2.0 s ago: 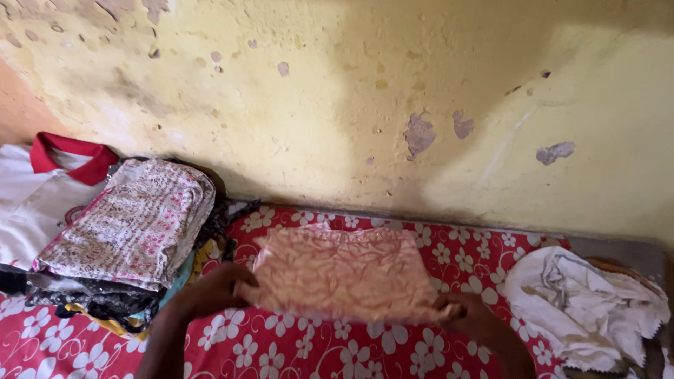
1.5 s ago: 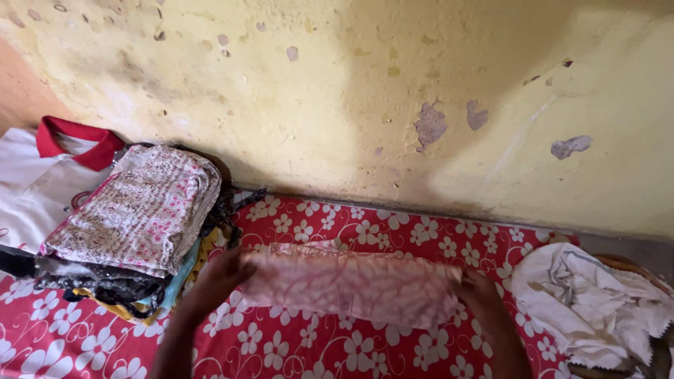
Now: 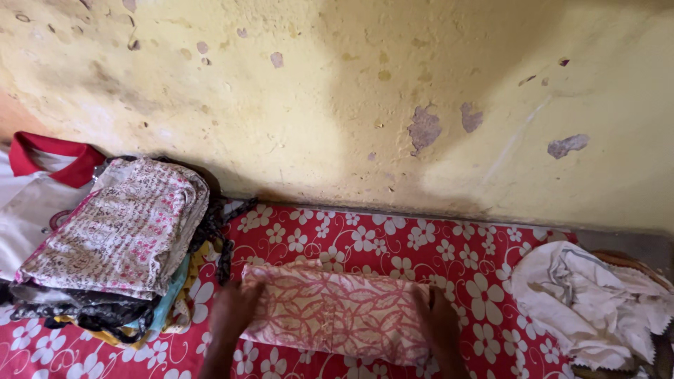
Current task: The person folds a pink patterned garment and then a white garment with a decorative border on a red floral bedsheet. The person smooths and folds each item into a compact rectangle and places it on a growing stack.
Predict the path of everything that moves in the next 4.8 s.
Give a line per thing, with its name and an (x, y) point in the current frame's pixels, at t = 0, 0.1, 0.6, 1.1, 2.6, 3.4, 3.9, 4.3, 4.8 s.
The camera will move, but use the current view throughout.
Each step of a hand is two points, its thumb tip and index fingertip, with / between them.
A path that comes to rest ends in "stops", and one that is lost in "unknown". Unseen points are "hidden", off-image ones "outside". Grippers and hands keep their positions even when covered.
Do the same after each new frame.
pink leaf-patterned garment: (337, 313) (336, 312) (338, 297) (338, 297) (351, 292) (346, 295) stops
left hand: (262, 284)/(245, 287) (264, 276)/(260, 281) (297, 279)/(289, 257) (304, 289)/(284, 262) (261, 242)/(258, 251) (269, 259)/(263, 260) (271, 260)/(263, 262) (262, 254)/(259, 252) (273, 255)/(264, 243)
right hand: (416, 291)/(422, 294) (405, 291)/(415, 290) (370, 274)/(373, 253) (375, 291)/(392, 261) (428, 252)/(435, 244) (420, 301)/(434, 300) (423, 298)/(434, 295) (427, 298)/(433, 293) (417, 295)/(421, 279)

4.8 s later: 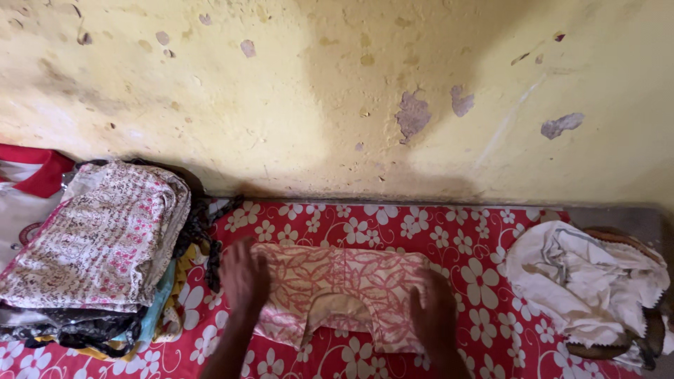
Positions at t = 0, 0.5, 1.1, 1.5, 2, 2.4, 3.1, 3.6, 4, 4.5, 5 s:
pink leaf-patterned garment: (339, 290) (339, 290) (339, 290) (339, 290) (339, 290) (339, 290) (340, 289) (306, 284) (77, 305) outside (78, 309)
left hand: (263, 255)/(252, 243) (294, 280)/(272, 253) (262, 246)/(255, 245) (315, 274)/(312, 249) (296, 291)/(274, 258) (328, 297)/(311, 264) (266, 281)/(251, 273) (243, 300)/(235, 286) (71, 350)/(73, 342) (15, 368)/outside (124, 269)/(88, 247)
right hand: (414, 287)/(417, 270) (370, 282)/(381, 252) (413, 262)/(429, 248) (360, 275)/(371, 252) (397, 290)/(414, 262) (354, 309)/(366, 277) (409, 289)/(427, 277) (377, 249)/(387, 231) (217, 159)/(206, 159) (104, 235)/(70, 202) (120, 261)/(122, 215)

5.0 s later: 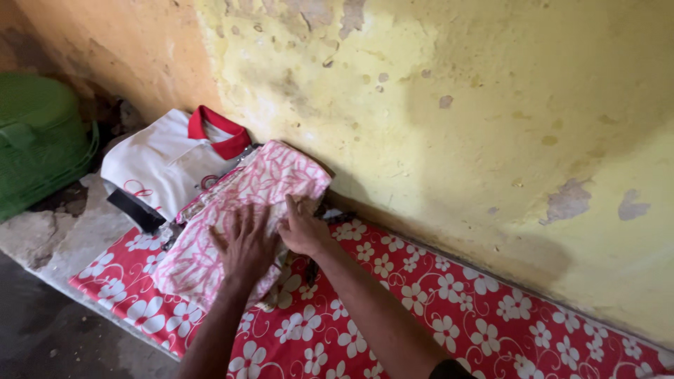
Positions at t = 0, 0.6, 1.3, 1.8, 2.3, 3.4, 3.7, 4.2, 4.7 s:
left hand: (281, 232)/(267, 204) (335, 242)/(329, 204) outside/(494, 366) (433, 331)/(437, 341) (378, 282)/(351, 268) (457, 281)/(471, 263) (513, 316)/(524, 300) (507, 284)/(513, 277) (417, 209)/(423, 206)
right hand: (281, 225)/(294, 192) (386, 274)/(398, 246) outside (455, 346)/(451, 328) outside (526, 331)/(535, 314) (516, 314)/(525, 297) (551, 311)/(554, 302) (644, 345)/(646, 341)

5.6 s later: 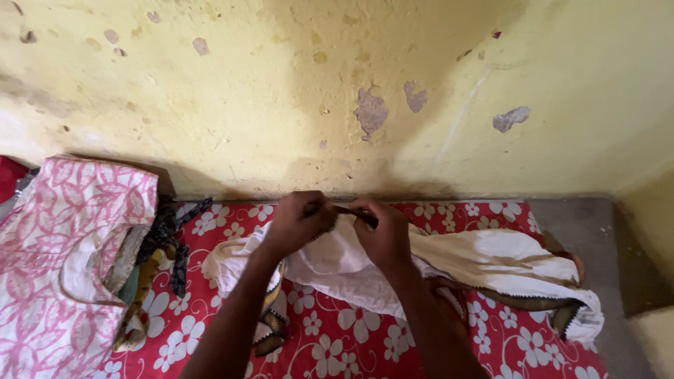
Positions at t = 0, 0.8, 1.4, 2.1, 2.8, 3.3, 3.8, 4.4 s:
white garment with decorative border: (421, 263) (343, 248) (366, 269) (362, 272) (356, 251) (366, 276) (362, 275) (376, 281)
left hand: (332, 211)/(330, 214) (144, 171)/(151, 175) (352, 224)/(356, 222) (336, 235)/(342, 206) (293, 209)/(299, 203) (339, 218)/(339, 218) (327, 208)/(340, 206) (313, 208)/(325, 207)
right hand: (358, 217)/(355, 204) (475, 201)/(473, 192) (387, 220)/(385, 209) (343, 234)/(343, 225) (402, 194)/(408, 185) (347, 242)/(347, 220) (354, 242)/(349, 228) (337, 253)/(336, 242)

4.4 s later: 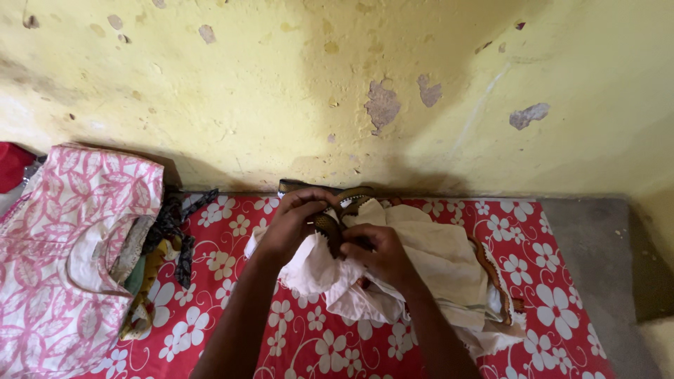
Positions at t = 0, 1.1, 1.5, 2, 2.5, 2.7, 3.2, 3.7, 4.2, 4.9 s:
white garment with decorative border: (384, 279) (383, 277) (383, 275) (385, 276) (384, 270) (383, 270) (382, 258) (382, 258) (357, 259) (358, 264)
left hand: (322, 203)/(334, 203) (345, 237)/(346, 233) (343, 233)/(347, 227) (358, 244)/(355, 241) (358, 229)/(355, 241) (347, 237)/(349, 236) (352, 209)/(346, 192) (266, 170)/(270, 167) (203, 199)/(197, 192) (298, 212)/(287, 209)
right hand: (345, 250)/(344, 238) (361, 248)/(359, 245) (377, 241)/(375, 238) (370, 251)/(372, 246) (381, 244)/(378, 237) (386, 245)/(382, 237) (392, 259)/(389, 257) (433, 236)/(434, 228) (473, 214)/(476, 208) (455, 235)/(457, 227)

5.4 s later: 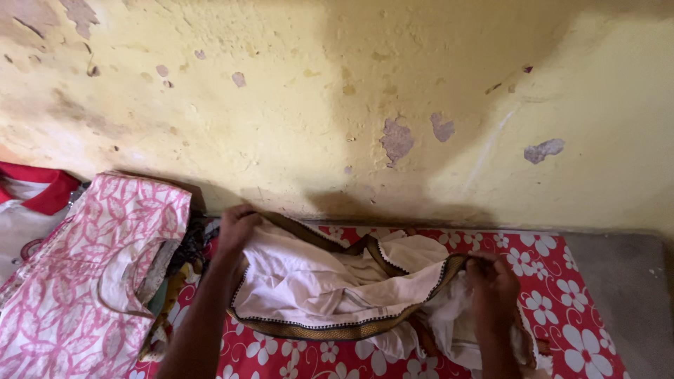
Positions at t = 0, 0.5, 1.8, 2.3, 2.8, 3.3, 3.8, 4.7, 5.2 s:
white garment with decorative border: (363, 293) (357, 273) (379, 267) (377, 256) (380, 257) (386, 270) (359, 281) (370, 284) (381, 276)
left hand: (258, 218)/(262, 218) (126, 216)/(123, 211) (107, 189)/(128, 181) (91, 177)/(100, 170) (99, 184)/(110, 189) (93, 201)/(73, 207) (337, 234)/(341, 209) (316, 235)/(320, 228) (305, 255)/(307, 242)
right hand: (472, 262)/(474, 254) (564, 243)/(567, 241) (630, 238)/(630, 240) (629, 236)/(626, 236) outside/(658, 235) outside/(660, 254) (395, 217)/(389, 208) (384, 206)/(391, 205) (457, 178)/(463, 182)

